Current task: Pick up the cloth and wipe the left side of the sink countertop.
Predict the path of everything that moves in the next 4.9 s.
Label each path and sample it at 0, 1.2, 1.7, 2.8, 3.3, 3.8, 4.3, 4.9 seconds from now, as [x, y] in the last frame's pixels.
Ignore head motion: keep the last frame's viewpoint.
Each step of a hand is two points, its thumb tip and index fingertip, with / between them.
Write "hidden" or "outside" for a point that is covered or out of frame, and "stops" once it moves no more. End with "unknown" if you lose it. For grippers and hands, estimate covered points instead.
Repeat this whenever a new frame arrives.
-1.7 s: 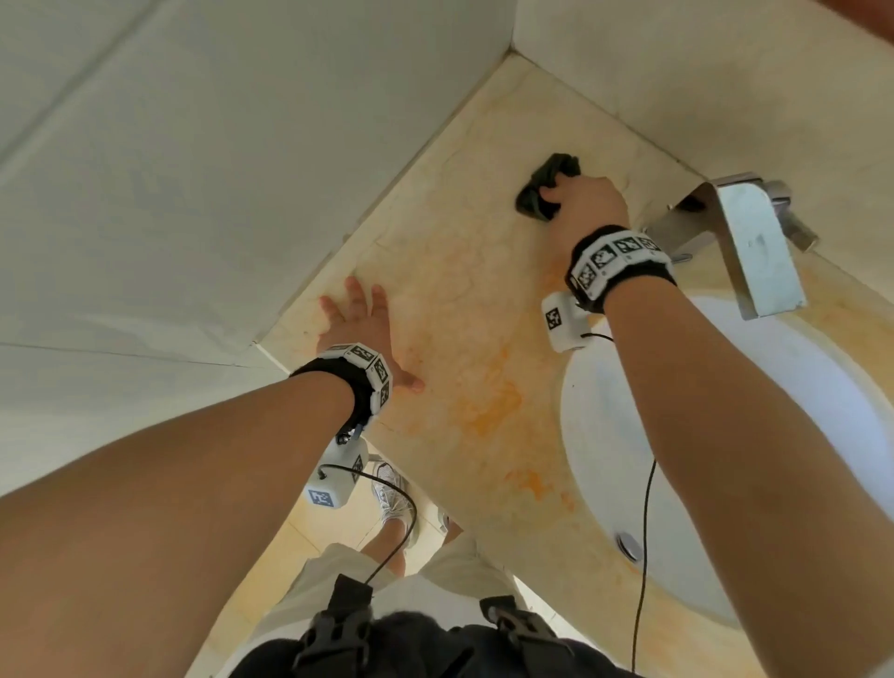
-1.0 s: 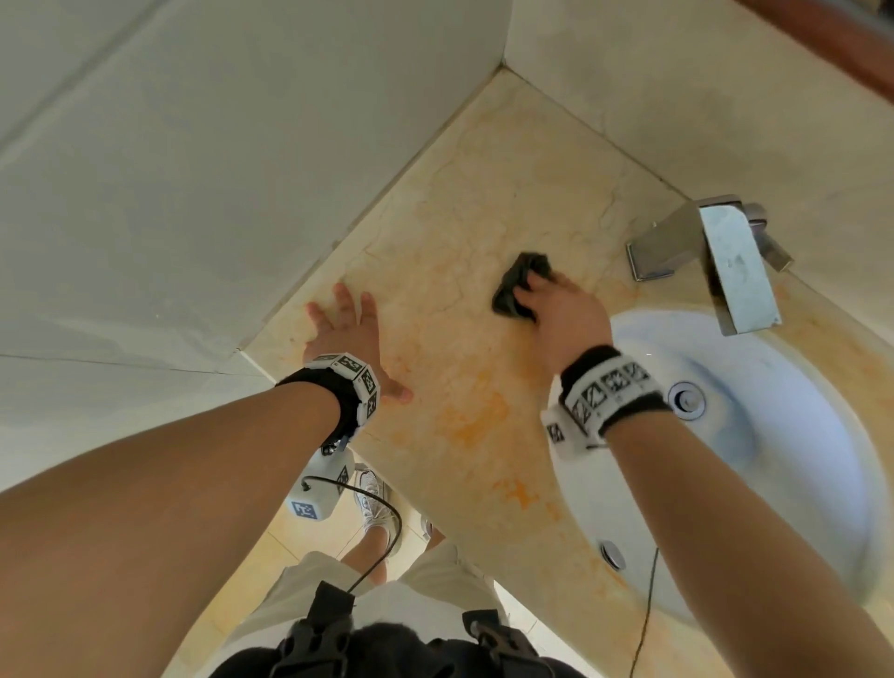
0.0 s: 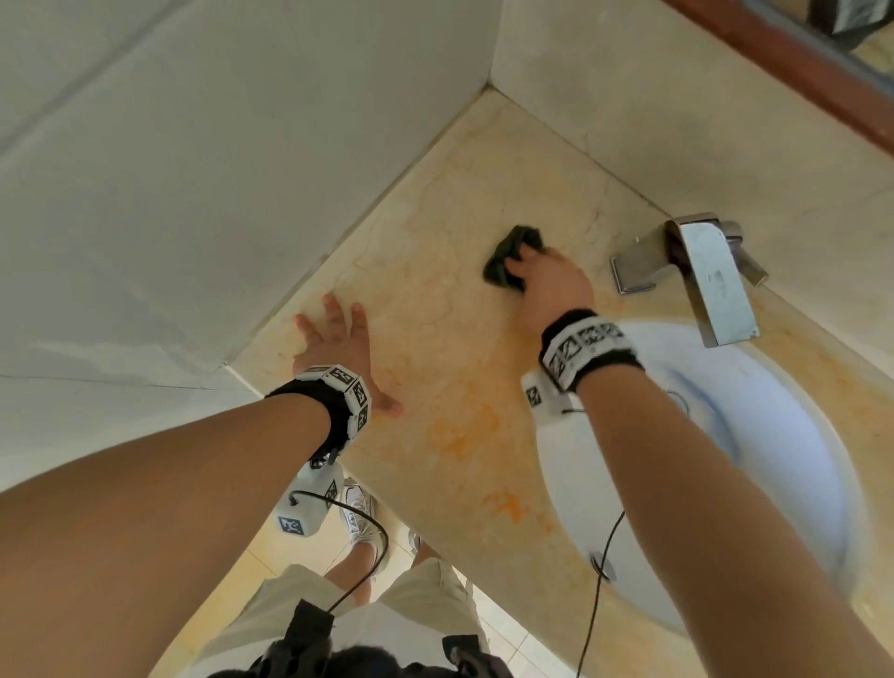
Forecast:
dark green cloth: [514, 259] [537, 289] [489, 401] [476, 414] [516, 364] [477, 384] [506, 287] [490, 330]
right hand: [533, 290]/[505, 256] [552, 319]/[530, 286] [506, 437]/[478, 400] [496, 424]/[489, 386] [557, 372]/[539, 351] [493, 414]/[490, 372] [529, 298]/[516, 266] [500, 358]/[505, 328]

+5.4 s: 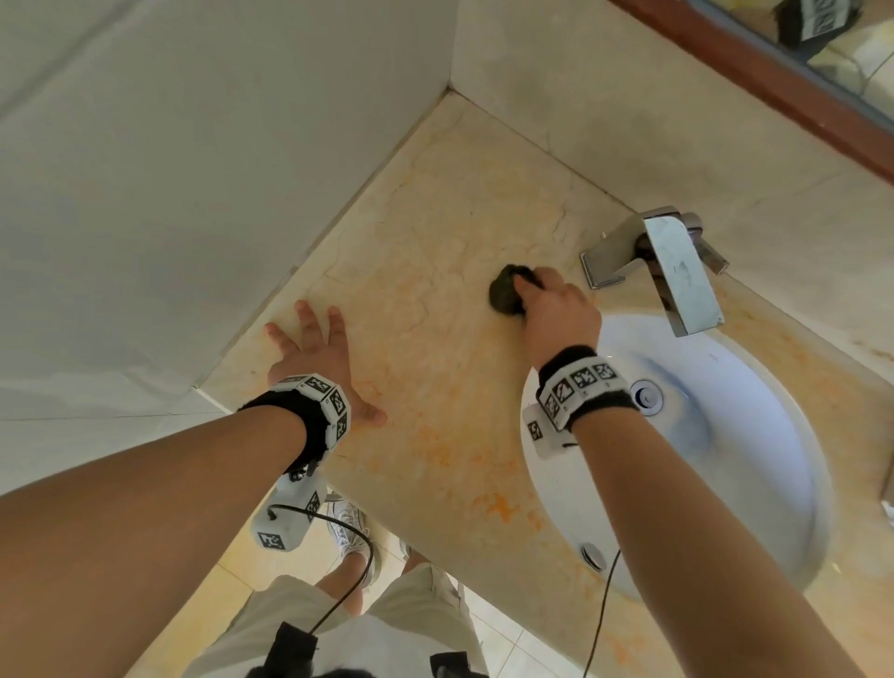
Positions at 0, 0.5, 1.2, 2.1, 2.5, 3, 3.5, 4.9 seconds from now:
dark green cloth: [513, 289] [489, 347] [489, 325] [603, 290] [489, 324] [555, 264] [458, 342] [517, 260]
right hand: [534, 312]/[519, 282] [458, 383]/[483, 333] [504, 352]/[484, 308] [590, 299]/[593, 309] [480, 348]/[484, 315] [566, 285]/[554, 250] [469, 363]/[447, 329] [496, 285]/[510, 256]

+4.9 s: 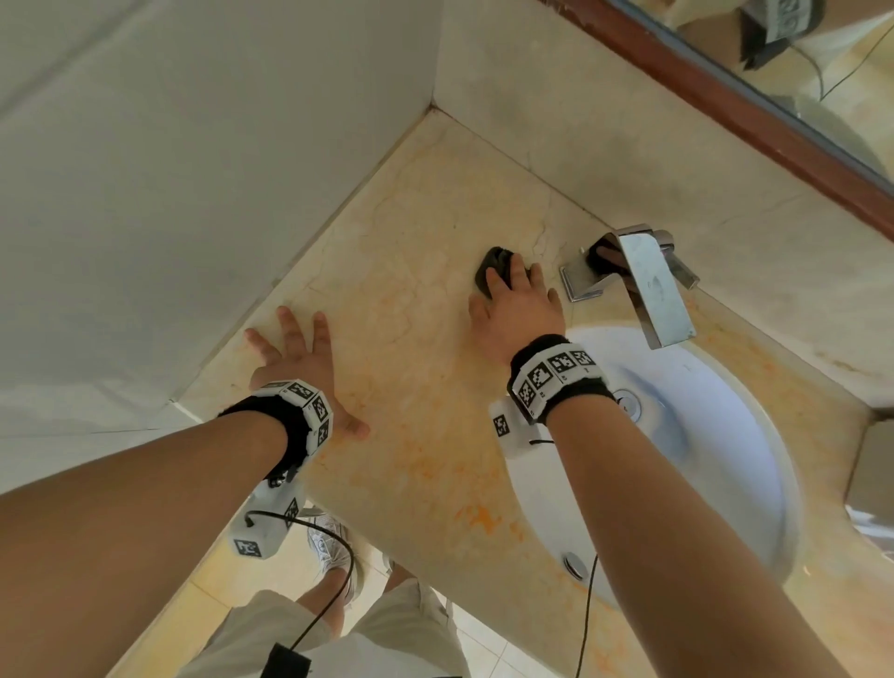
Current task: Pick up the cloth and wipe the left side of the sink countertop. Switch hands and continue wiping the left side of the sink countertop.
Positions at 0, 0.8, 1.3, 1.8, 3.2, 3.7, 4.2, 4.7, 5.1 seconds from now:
dark green cloth: [499, 274] [497, 315] [490, 325] [470, 373] [422, 385] [445, 384] [353, 355] [322, 414] [312, 345]
left hand: [371, 438]/[317, 313] [371, 436]/[316, 313] [372, 439]/[319, 319] [367, 488]/[326, 375] [363, 484]/[327, 376] [457, 422]/[483, 383] [370, 395]/[390, 360] [335, 460]/[356, 424] [341, 383]/[347, 347]
right hand: [478, 299]/[493, 270] [460, 355]/[483, 316] [470, 362]/[472, 330] [456, 418]/[453, 379] [422, 427]/[426, 368] [464, 507]/[486, 457] [427, 501]/[491, 453] [436, 503]/[479, 451] [418, 513]/[452, 447]

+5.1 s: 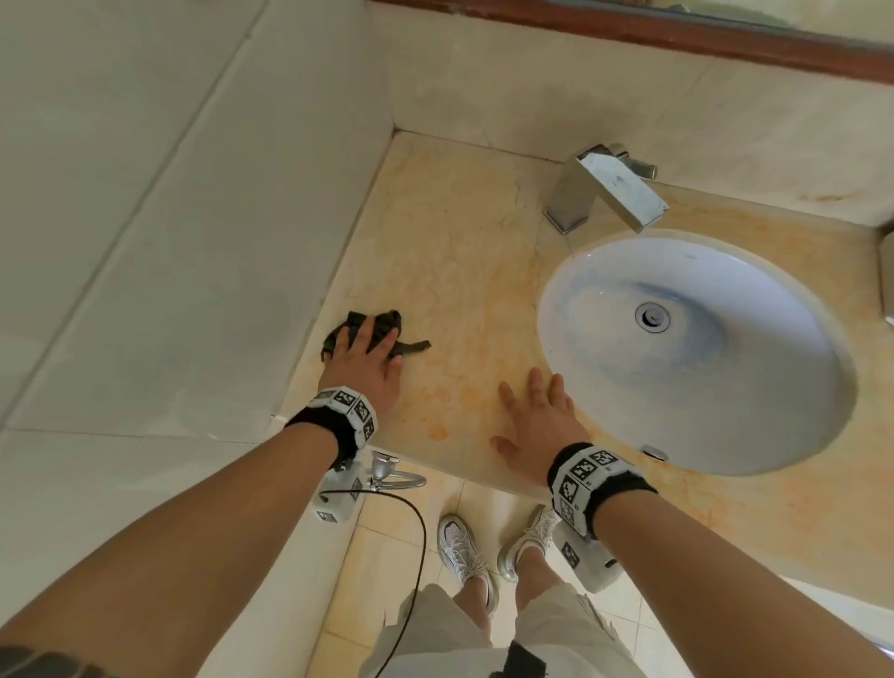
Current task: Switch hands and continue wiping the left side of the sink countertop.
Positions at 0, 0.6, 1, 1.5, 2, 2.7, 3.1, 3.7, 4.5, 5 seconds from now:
dark green cloth: [366, 337] [350, 328] [355, 399] [338, 366] [387, 419] [342, 370] [364, 378] [406, 362] [400, 296] [430, 393]
left hand: [398, 358]/[394, 332] [383, 346]/[379, 324] [398, 417]/[385, 389] [375, 376]/[366, 354] [435, 444]/[417, 405] [393, 386]/[371, 353] [406, 395]/[395, 369] [432, 374]/[437, 359] [426, 305]/[428, 290] [426, 415]/[437, 376]
right hand: [496, 439]/[505, 379] [497, 448]/[506, 378] [494, 453]/[507, 379] stops

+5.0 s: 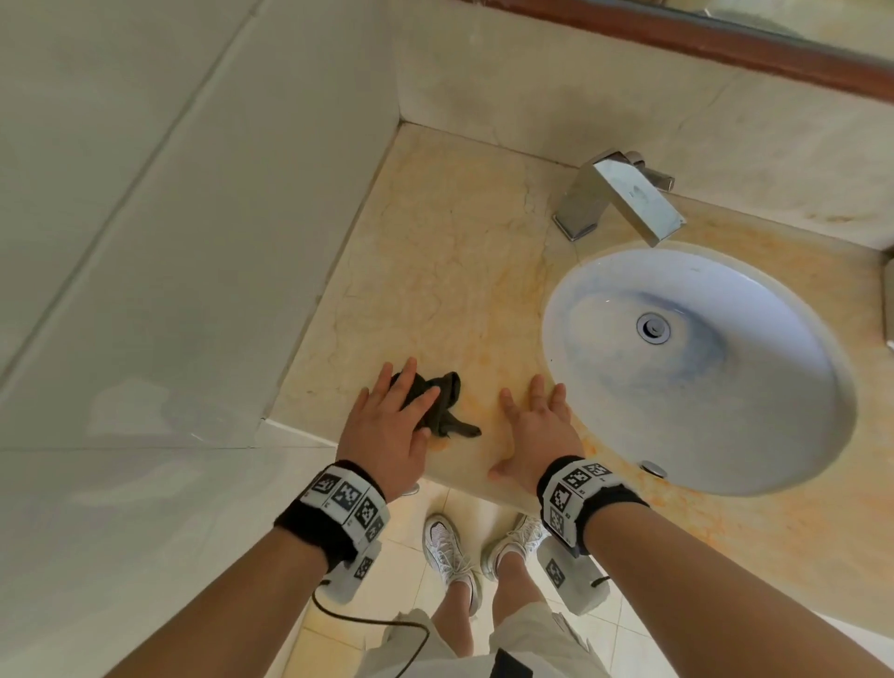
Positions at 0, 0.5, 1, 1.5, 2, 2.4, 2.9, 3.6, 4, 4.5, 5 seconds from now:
dark green cloth: [430, 401] [412, 331] [434, 434] [431, 351] [462, 455] [430, 333] [465, 420] [477, 328] [471, 462] [470, 324] [483, 434]
left hand: [425, 425]/[438, 384] [416, 344]/[427, 314] [445, 472]/[459, 423] [445, 380]/[452, 341] [463, 503]/[486, 452] [438, 361]/[448, 324] [474, 452]/[490, 410] [490, 362]/[497, 321] [470, 513]/[494, 466] [485, 355]/[490, 317] [472, 462]/[505, 406]
right hand: [493, 470]/[509, 384] [494, 470]/[509, 384] [491, 470]/[508, 386] [560, 499]/[566, 415] [559, 495]/[565, 414] [562, 494]/[566, 413] [560, 493]/[565, 411] [561, 493]/[565, 412] [562, 493]/[566, 413] [562, 492]/[565, 414] [563, 492]/[566, 426]

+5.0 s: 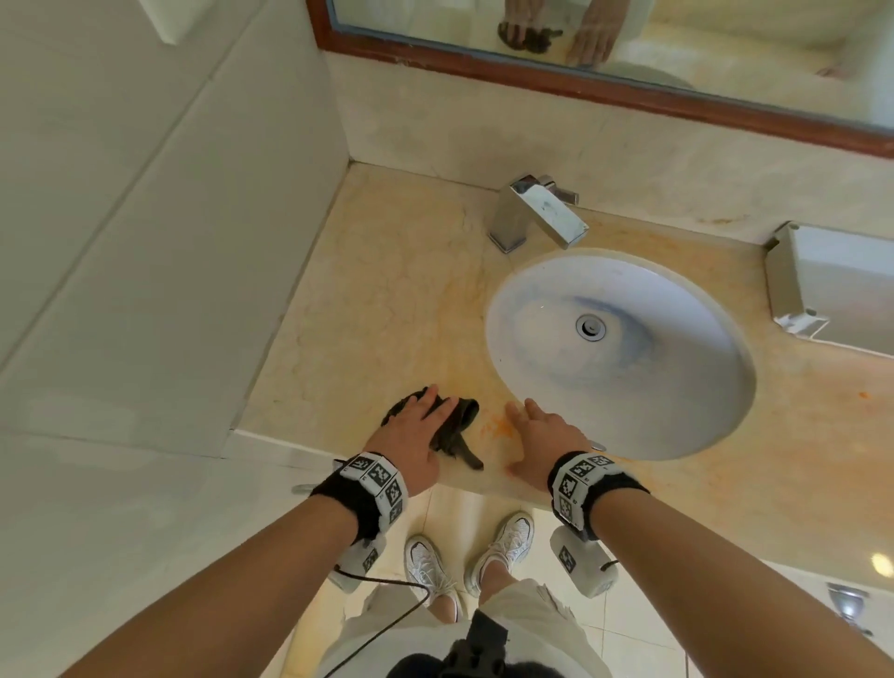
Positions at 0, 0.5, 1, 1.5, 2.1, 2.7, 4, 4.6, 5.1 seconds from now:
dark green cloth: [436, 422] [424, 419] [395, 363] [452, 421] [428, 352] [515, 437] [462, 426] [516, 459] [400, 388]
left hand: [428, 448]/[454, 396] [381, 452]/[339, 394] [384, 453]/[339, 394] [391, 450]/[351, 394] [418, 458]/[359, 399] [421, 455]/[359, 394] [388, 458]/[394, 411] [328, 466]/[329, 407] [341, 476]/[331, 414]
right hand: [511, 468]/[511, 411] [432, 455]/[408, 415] [403, 397]/[384, 364] [454, 452]/[443, 421] [436, 376]/[409, 356] [523, 466]/[497, 442] [475, 456]/[440, 432] [527, 490]/[495, 458] [407, 418]/[379, 389]

